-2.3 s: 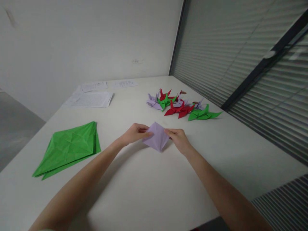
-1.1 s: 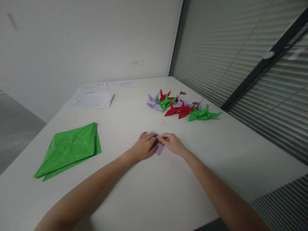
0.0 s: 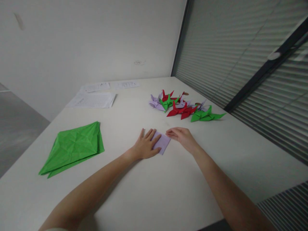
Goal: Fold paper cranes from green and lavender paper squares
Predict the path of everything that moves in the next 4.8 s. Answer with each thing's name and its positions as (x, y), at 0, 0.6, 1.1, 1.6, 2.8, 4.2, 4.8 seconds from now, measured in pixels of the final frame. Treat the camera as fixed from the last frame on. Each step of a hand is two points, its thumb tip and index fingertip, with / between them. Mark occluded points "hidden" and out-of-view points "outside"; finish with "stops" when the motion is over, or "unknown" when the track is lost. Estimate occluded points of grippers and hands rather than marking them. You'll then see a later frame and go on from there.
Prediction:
lavender folded origami paper: (161, 142) (163, 140) (164, 138) (165, 138) (164, 129) (157, 133) (158, 134)
left hand: (160, 149)/(161, 136) (162, 149)/(161, 136) (163, 152)/(164, 143) (159, 145)/(162, 140) (160, 145)/(161, 132) (157, 140)/(156, 140) (156, 139)/(156, 140)
right hand: (169, 129)/(168, 132) (165, 136)/(165, 139) (167, 139)/(163, 134) (167, 139)/(163, 132) (162, 143)/(161, 138) (163, 138)/(162, 141) (165, 140)/(162, 141)

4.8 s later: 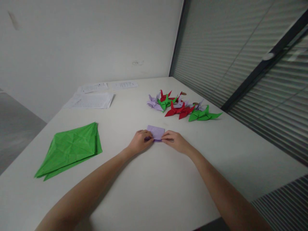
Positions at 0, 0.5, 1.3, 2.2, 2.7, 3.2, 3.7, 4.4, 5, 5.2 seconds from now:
lavender folded origami paper: (156, 134) (157, 137) (163, 139) stops
left hand: (154, 139)/(154, 140) (155, 141)/(155, 142) (158, 157)/(161, 153) (154, 153)/(163, 149) (154, 153)/(161, 153) (153, 152)/(162, 152) (155, 152)/(164, 150) (155, 154)/(163, 152) (153, 151)/(165, 146) (153, 151)/(163, 150)
right hand: (163, 140)/(160, 141) (164, 140)/(161, 140) (167, 135)/(166, 135) stops

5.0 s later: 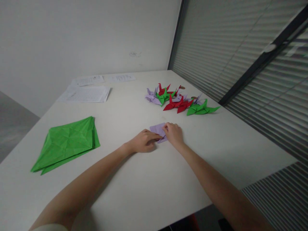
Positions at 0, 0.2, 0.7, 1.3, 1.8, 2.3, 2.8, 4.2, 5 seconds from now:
left hand: (152, 144)/(164, 140) (152, 144)/(161, 143) (154, 147)/(161, 146) (155, 147)/(160, 146) (157, 148)/(162, 145) (159, 150)/(162, 144) (159, 149)/(162, 145) (160, 143)/(157, 140) (157, 143)/(158, 137)
right hand: (164, 127)/(165, 128) (164, 128)/(164, 128) (163, 127)/(165, 128) (163, 127)/(165, 128) (163, 128)/(165, 128) (164, 130)/(168, 125) (171, 124)/(175, 124) (165, 130)/(166, 126) (163, 131)/(164, 129)

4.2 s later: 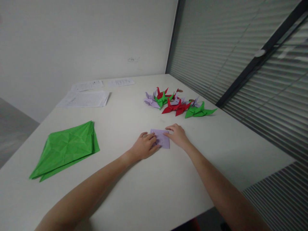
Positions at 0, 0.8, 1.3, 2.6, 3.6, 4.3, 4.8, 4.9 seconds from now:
left hand: (160, 147)/(156, 143) (157, 146)/(157, 141) (157, 146)/(157, 141) (157, 146)/(158, 142) (157, 144)/(156, 137) (155, 143)/(156, 138) stops
right hand: (164, 133)/(165, 129) (163, 134)/(164, 132) (162, 134)/(164, 134) (160, 134)/(158, 134) (160, 135)/(155, 132) (160, 136)/(151, 132) stops

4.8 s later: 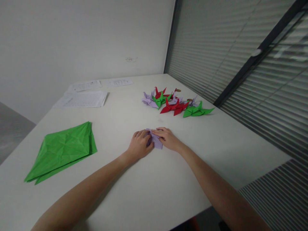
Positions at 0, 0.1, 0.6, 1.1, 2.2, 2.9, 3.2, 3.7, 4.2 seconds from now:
lavender folded origami paper: (155, 139) (155, 139) (155, 139) (155, 139) (160, 145) (163, 148) (162, 148) (159, 147) (159, 147)
left hand: (152, 142)/(152, 137) (152, 142)/(152, 138) (152, 142)/(152, 137) (152, 143)/(152, 138) (149, 137)/(151, 136) (150, 141)/(150, 141) (150, 141)/(149, 141) (148, 142)/(150, 141) (149, 140)/(147, 142)
right hand: (159, 137)/(149, 131) (159, 137)/(149, 132) (159, 138)/(149, 132) (157, 136)/(150, 132) (157, 134)/(156, 136) (157, 139)/(156, 139) (156, 140)/(155, 139) (152, 139)/(153, 140) (153, 139)/(154, 141)

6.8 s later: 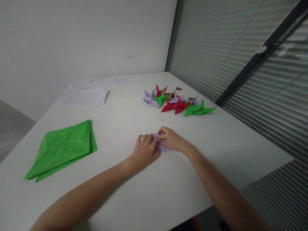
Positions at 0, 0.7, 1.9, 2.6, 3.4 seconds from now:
lavender folded origami paper: (160, 143) (158, 140) (159, 140) (159, 140) (156, 138)
left hand: (159, 150)/(156, 144) (157, 144)/(157, 138) (156, 145)/(157, 139) (156, 145)/(157, 139) (154, 143)/(154, 137)

